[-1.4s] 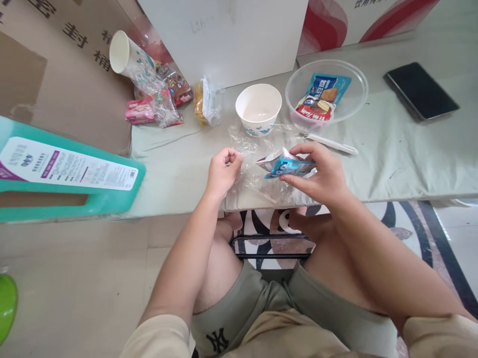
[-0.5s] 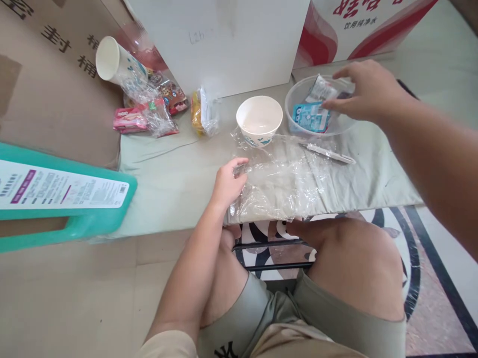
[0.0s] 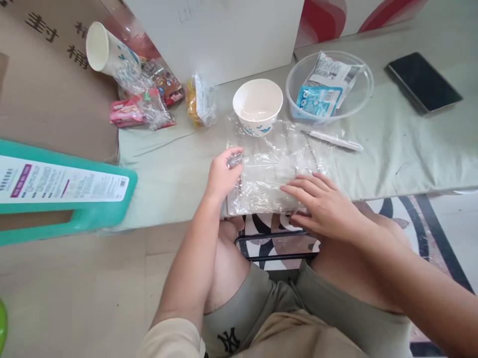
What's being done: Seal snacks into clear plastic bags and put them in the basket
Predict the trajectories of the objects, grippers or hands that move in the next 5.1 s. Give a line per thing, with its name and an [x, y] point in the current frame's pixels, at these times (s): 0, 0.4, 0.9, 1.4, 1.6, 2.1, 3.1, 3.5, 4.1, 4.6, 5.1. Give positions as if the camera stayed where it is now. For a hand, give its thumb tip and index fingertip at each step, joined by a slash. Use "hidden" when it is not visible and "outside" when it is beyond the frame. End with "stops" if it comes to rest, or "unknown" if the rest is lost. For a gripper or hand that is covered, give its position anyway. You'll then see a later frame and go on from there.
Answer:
clear plastic film sheet: [275, 174] [281, 181] [277, 169] [291, 166] [281, 168] [286, 175] [283, 176] [276, 177] [276, 188] [276, 192] [275, 163]
left hand: [236, 170]/[243, 151] [264, 201]/[266, 181] [249, 210]/[259, 191] [250, 191]/[254, 196] [239, 177]/[243, 184] [241, 171]/[243, 180] [235, 169]/[224, 154] [255, 172]/[260, 153] [282, 197]/[287, 192] [270, 208]/[277, 195] [263, 170]/[261, 175]
right hand: [294, 206]/[282, 189] [309, 204]/[301, 198] [320, 201]/[320, 203] [344, 187]/[343, 170] [339, 182]/[335, 180] [343, 161]/[332, 167] [350, 176]/[350, 164] [296, 200]/[291, 179] unknown

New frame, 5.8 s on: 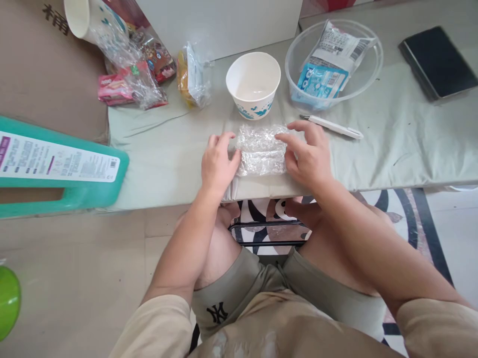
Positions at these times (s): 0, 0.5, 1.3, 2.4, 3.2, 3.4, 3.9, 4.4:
clear plastic film sheet: [261, 150] [264, 161] [264, 152] [268, 153] [265, 151] [263, 153] [257, 158] [257, 150]
left hand: [236, 151]/[237, 139] [256, 158]/[262, 138] [255, 179]/[258, 162] [254, 152]/[256, 131] [256, 165]/[245, 141] [257, 159]/[256, 140] [250, 164]/[256, 156] [254, 153]/[245, 148]
right hand: [290, 149]/[274, 137] [274, 175]/[261, 154] [274, 173]/[271, 176] [285, 157]/[280, 135] [266, 163]/[269, 157] [267, 160]/[278, 127] [266, 165]/[260, 157] [254, 158]/[260, 151]

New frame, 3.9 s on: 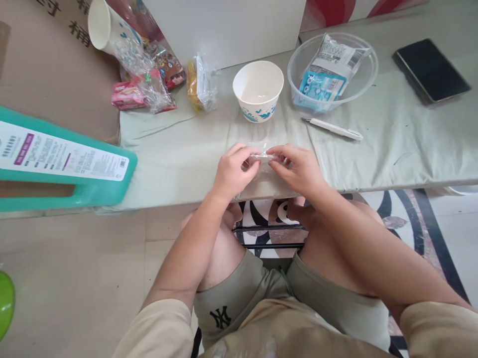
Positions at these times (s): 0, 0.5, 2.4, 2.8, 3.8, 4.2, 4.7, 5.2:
clear plastic film sheet: [261, 157] [261, 150] [261, 89] stops
clear plastic film sheet: [205, 85] [205, 85] hidden [192, 84] [268, 159] [266, 143] [253, 133] [265, 133]
white and yellow snack packets: [198, 85] [198, 85] hidden [191, 85] [267, 161] [264, 144] [252, 135] [263, 134]
white utility knife: [334, 128] [334, 128] [334, 128] [334, 128] [334, 128] [334, 128] [322, 136] [287, 142]
left hand: [255, 162]/[261, 155] [259, 151]/[250, 147] unknown
right hand: [270, 163]/[264, 155] [259, 156]/[265, 150] [254, 149]/[252, 148] [248, 153]/[245, 152] [271, 145]/[265, 142] [285, 136]/[276, 133] [317, 142]/[319, 139] [282, 133]/[278, 154]

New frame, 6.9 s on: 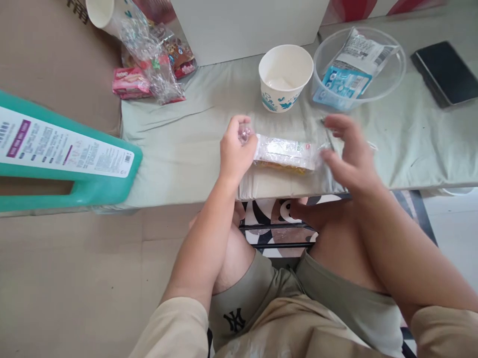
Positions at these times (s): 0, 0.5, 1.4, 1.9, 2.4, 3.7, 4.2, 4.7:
clear plastic film sheet: [284, 152] [285, 141] [287, 137] [270, 139] [277, 152] [290, 158] [293, 159] [279, 165]
white and yellow snack packets: [285, 154] [287, 143] [288, 149] [285, 154] [285, 154] [359, 66] [340, 84] [356, 80]
white utility knife: [326, 141] [353, 126] stops
left hand: [253, 132]/[250, 122] [226, 136]/[226, 127] [258, 120]/[257, 125] [235, 105]/[233, 112] [233, 104]/[232, 112] [242, 112]/[245, 113] [249, 112]/[251, 114] [255, 127]/[248, 128]
right hand: [322, 152]/[322, 120] [361, 133]/[358, 129] [298, 159]/[292, 142] [290, 163]/[289, 149] [286, 203]/[285, 211] [348, 76]/[354, 47] [333, 96]/[335, 75] [279, 154]/[273, 154]

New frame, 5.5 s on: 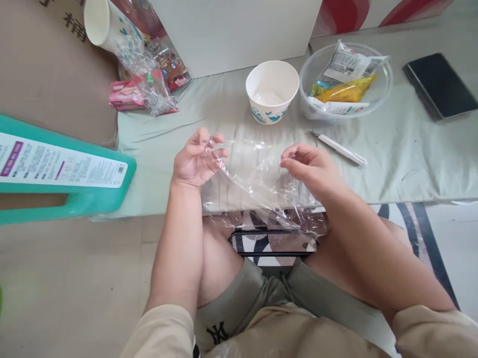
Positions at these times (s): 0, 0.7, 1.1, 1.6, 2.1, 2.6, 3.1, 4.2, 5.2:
clear plastic film sheet: [258, 184] [282, 162] [281, 163] [280, 170] [274, 172] [273, 175] [274, 170] [271, 166] [276, 171]
left hand: [211, 140]/[204, 147] [238, 135]/[223, 134] [240, 145]/[233, 141] [237, 148]/[227, 137] [233, 145]/[225, 148] [232, 150]/[220, 140] [235, 154]/[228, 145] [230, 151]/[224, 137] [232, 161]/[231, 138]
right hand: [278, 161]/[281, 161] [308, 152]/[310, 130] [326, 143]/[330, 151] [324, 147]/[333, 143] [315, 151]/[321, 144] [315, 152]/[321, 144] [319, 149]/[322, 144] [325, 143]/[336, 127] [339, 136]/[339, 132]

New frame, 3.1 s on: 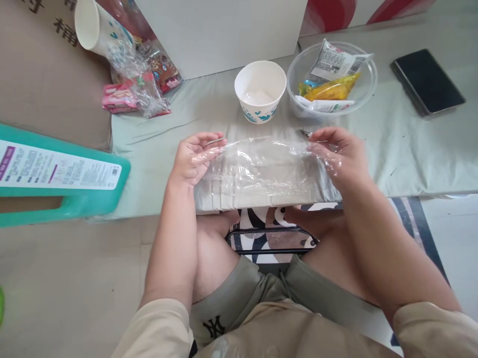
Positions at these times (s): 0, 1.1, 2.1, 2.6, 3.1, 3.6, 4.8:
clear plastic film sheet: [265, 169] [263, 165] [266, 170] [266, 190] [275, 145] [270, 162] [273, 144]
left hand: [226, 153]/[218, 145] [222, 151]/[216, 137] [222, 160]/[222, 138] [220, 162]/[223, 124] [270, 159]/[267, 148] [255, 146]/[249, 149] [264, 154]/[264, 152]
right hand: [308, 147]/[311, 142] [314, 141]/[324, 124] [326, 134]/[326, 130] [263, 185]/[272, 184] [274, 148]/[287, 151] [265, 159]/[279, 161] [275, 162]/[285, 159]

